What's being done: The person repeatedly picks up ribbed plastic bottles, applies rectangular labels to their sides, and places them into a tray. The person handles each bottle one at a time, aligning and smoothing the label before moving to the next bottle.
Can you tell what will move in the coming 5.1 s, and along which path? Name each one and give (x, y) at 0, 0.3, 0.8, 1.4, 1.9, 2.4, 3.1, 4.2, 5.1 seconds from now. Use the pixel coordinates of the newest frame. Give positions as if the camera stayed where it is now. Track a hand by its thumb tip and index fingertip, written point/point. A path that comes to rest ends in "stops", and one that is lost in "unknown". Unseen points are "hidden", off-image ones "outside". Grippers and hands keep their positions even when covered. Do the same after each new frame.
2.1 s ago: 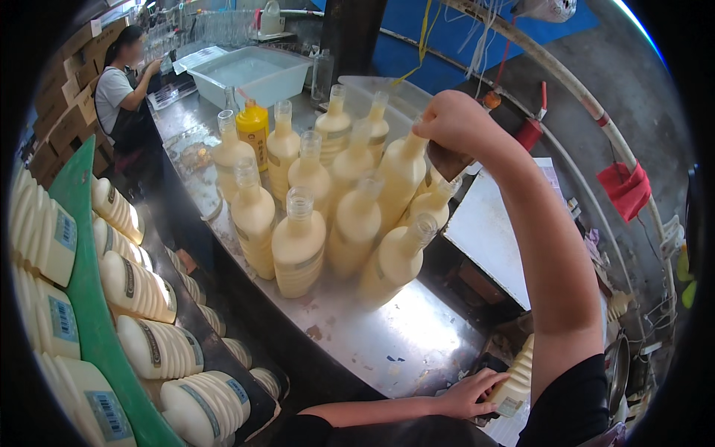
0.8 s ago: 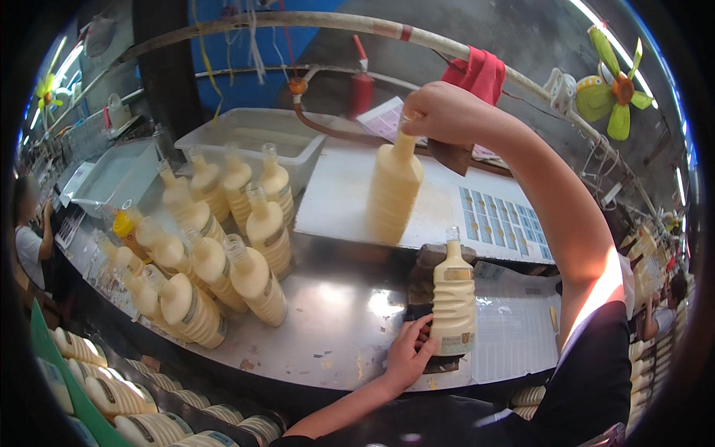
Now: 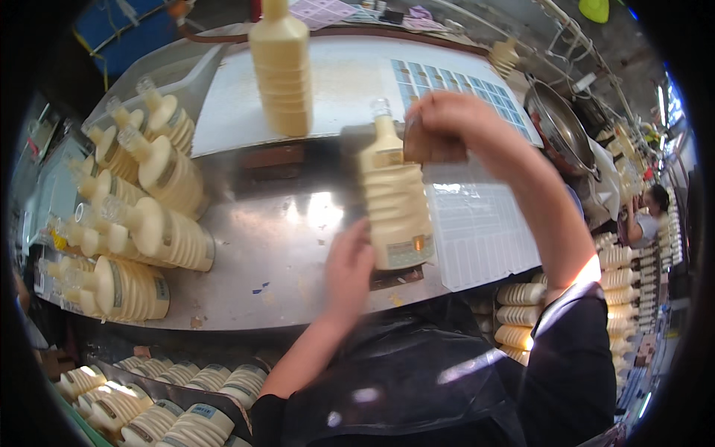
ribbed cream bottle: (394, 201) (389, 199) (385, 199) (382, 199) (402, 196) (387, 202) (389, 205) (91, 114) (123, 167)
brown scraper card: (433, 146) (426, 194) (414, 254) (428, 256) (431, 255) (435, 254) (425, 179) (500, 187) (492, 201)
left hand: (368, 250)/(364, 220) (350, 240)/(353, 221) (376, 238)/(350, 215) (387, 269)/(349, 225) (394, 256)/(388, 223) (382, 267)/(357, 226) (354, 159)/(361, 158) unknown
right hand: (421, 114)/(413, 122) (426, 268)/(416, 255) (420, 257)/(425, 240) (435, 246)/(435, 231) (422, 284)/(421, 273) (438, 243)/(439, 233) (430, 169)/(429, 158) (508, 172)/(502, 153) (497, 187)/(492, 176)

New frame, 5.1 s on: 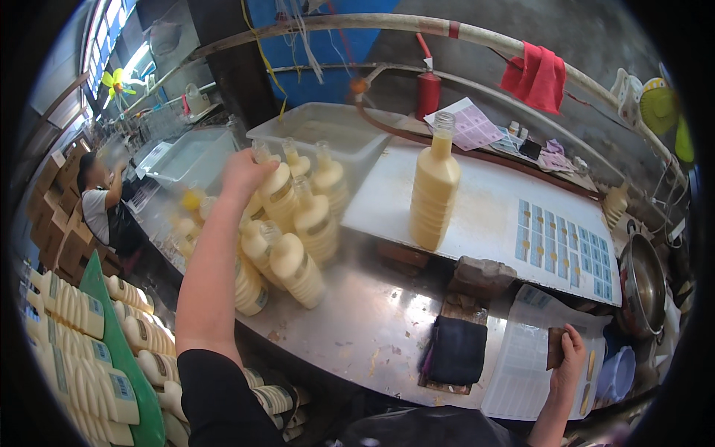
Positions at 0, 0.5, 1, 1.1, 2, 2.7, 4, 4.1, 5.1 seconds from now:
ribbed cream bottle: (435, 193) (435, 193) (438, 198) (453, 210) (450, 313) (440, 318) (467, 329) (466, 330) (460, 333)
brown scraper card: (556, 348) (555, 358) (530, 362) (530, 374) hidden (534, 413) (509, 336) stops
narrow grey-blue strip label: hidden hidden hidden hidden hidden (556, 365) (482, 292) (481, 294) (479, 298)
left hand: (276, 164)/(266, 161) (276, 176)/(268, 160) (449, 145)/(443, 136) (468, 154)/(461, 144) (452, 326)/(444, 293) (445, 335)/(430, 297) (469, 323)/(450, 283) (468, 315)/(452, 280) (462, 289)/(457, 280)
right hand: (565, 336)/(566, 325) (564, 347)/(565, 336) (539, 360)/(537, 344) (537, 360)/(530, 354) (476, 331)/(490, 304) (557, 387)/(564, 373) (506, 296)/(503, 302) (505, 296)/(502, 303) (500, 298)/(501, 302)

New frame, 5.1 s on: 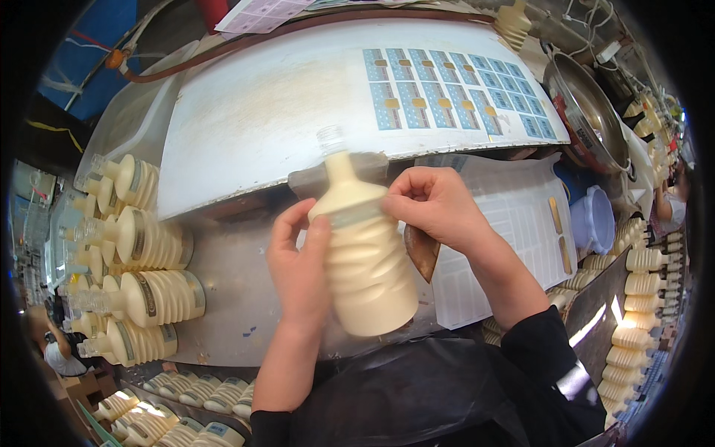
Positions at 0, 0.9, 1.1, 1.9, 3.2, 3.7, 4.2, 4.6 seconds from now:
brown scraper card: (421, 251) (414, 255) (415, 254) (418, 274) (415, 252) (413, 256) (411, 184) (349, 165)
narrow grey-blue strip label: (355, 213) (349, 218) (350, 217) (339, 221) (352, 215) stops
left hand: (322, 218)/(314, 204) (320, 222)/(309, 205) (320, 223)/(307, 202) (334, 248)/(304, 206) (314, 220)/(306, 203) (314, 222)/(305, 203) (289, 219)/(305, 204) (319, 221)/(309, 202)
right hand: (385, 201)/(390, 204) (373, 202)/(374, 192) (375, 199)/(373, 191) (387, 211)/(371, 191) (378, 193)/(372, 190) (375, 198)/(370, 191) (405, 161)/(389, 150) (362, 168)/(367, 135)

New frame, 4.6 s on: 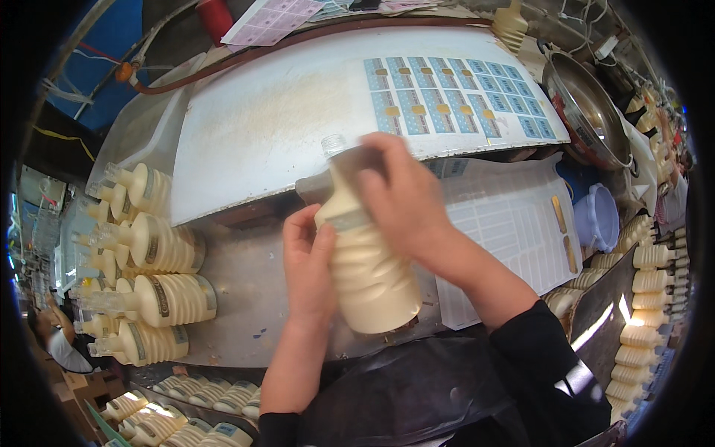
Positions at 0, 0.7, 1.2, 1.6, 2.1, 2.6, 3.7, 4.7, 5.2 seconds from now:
ribbed cream bottle: (369, 263) (367, 249) (371, 250) (375, 252) (371, 251) (376, 237) (362, 249) stops
brown scraper card: (355, 170) (350, 162) (334, 165) (391, 164) (396, 163) hidden (505, 195) (482, 236) (433, 333)
blue barcode label: (456, 168) (456, 168) (456, 168) (456, 168) (456, 168) (456, 168) hidden hidden (382, 297)
left hand: (328, 223)/(318, 206) (383, 248)/(325, 210) (388, 243)/(328, 206) (339, 214)/(335, 202) (320, 215)/(334, 201) (312, 217)/(324, 196) (341, 289)/(323, 263) (358, 300)/(334, 275) (366, 293)/(333, 269)
right hand: (367, 173)/(372, 141) (364, 176)/(362, 136) (352, 182)/(345, 146) (401, 166)/(403, 135) (404, 165)/(406, 135) (298, 199)/(297, 170) (504, 171)/(502, 153) (478, 194)/(475, 192) (400, 291)/(407, 281)

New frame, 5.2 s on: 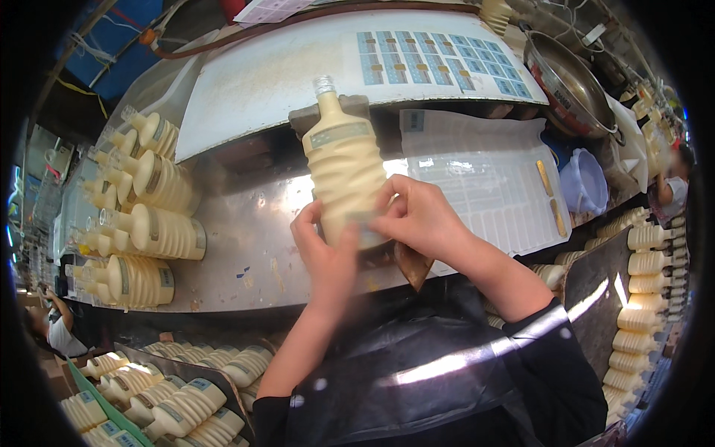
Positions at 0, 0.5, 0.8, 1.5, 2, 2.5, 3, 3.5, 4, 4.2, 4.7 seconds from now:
left hand: (347, 224)/(317, 201) (337, 218)/(315, 200) (341, 221)/(313, 200) (341, 242)/(320, 214) (347, 234)/(319, 213) (348, 232)/(319, 213) (351, 234)/(318, 213) (367, 235)/(318, 209) (360, 233)/(318, 209) (349, 231)/(317, 208) (350, 233)/(317, 208)
right hand: (379, 219)/(386, 210) (374, 214)/(390, 189) (370, 221)/(383, 204) (379, 227)/(384, 199) (376, 228)/(384, 198) (376, 229)/(384, 201) (375, 228)/(384, 202) (376, 222)/(385, 201) (377, 226)/(386, 202) stops

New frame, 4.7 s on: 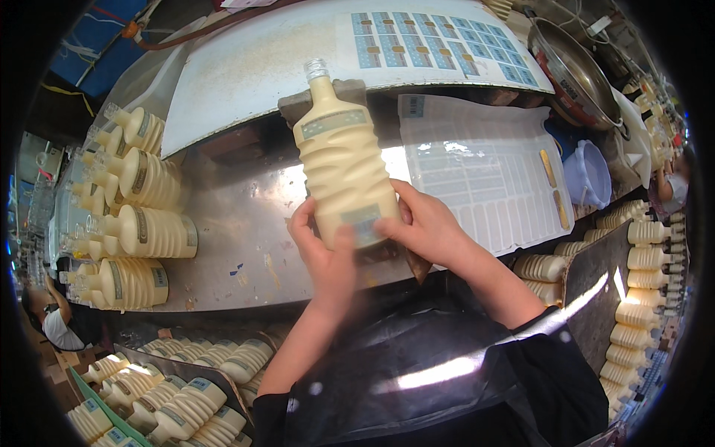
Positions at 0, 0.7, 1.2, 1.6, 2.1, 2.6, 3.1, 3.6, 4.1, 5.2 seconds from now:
ribbed cream bottle: (344, 170) (342, 170) (346, 168) (345, 167) (347, 169) (347, 166) (345, 168) (348, 173) (351, 185) (152, 278)
brown scraper card: (418, 265) (390, 176) (385, 188) (381, 197) (369, 206) (354, 217) (388, 228) (375, 127) (412, 135) (504, 158)
narrow grey-blue strip label: (332, 123) (332, 123) (332, 123) (332, 123) (332, 123) (332, 123) (332, 123) (332, 123) (347, 152) hidden
blue barcode label: (361, 225) (363, 225) (363, 225) (363, 225) (363, 225) (363, 225) (363, 225) (363, 225) (375, 251) hidden
left hand: (346, 227)/(311, 201) (348, 233)/(309, 201) (304, 226)/(316, 206) (351, 216)/(313, 196) (331, 214)/(318, 196) (306, 212)/(317, 195) (336, 216)/(311, 196) (290, 135)/(307, 124) (329, 122)/(339, 106) (123, 276)/(121, 283)
right hand: (378, 225)/(383, 190) (394, 200)/(390, 183) (359, 278)/(352, 266) (388, 202)/(388, 174) (384, 264)/(379, 260) (367, 242)/(353, 232) (404, 227)/(396, 217) (372, 131)/(373, 106) (415, 126)/(414, 109) (507, 145)/(502, 131)

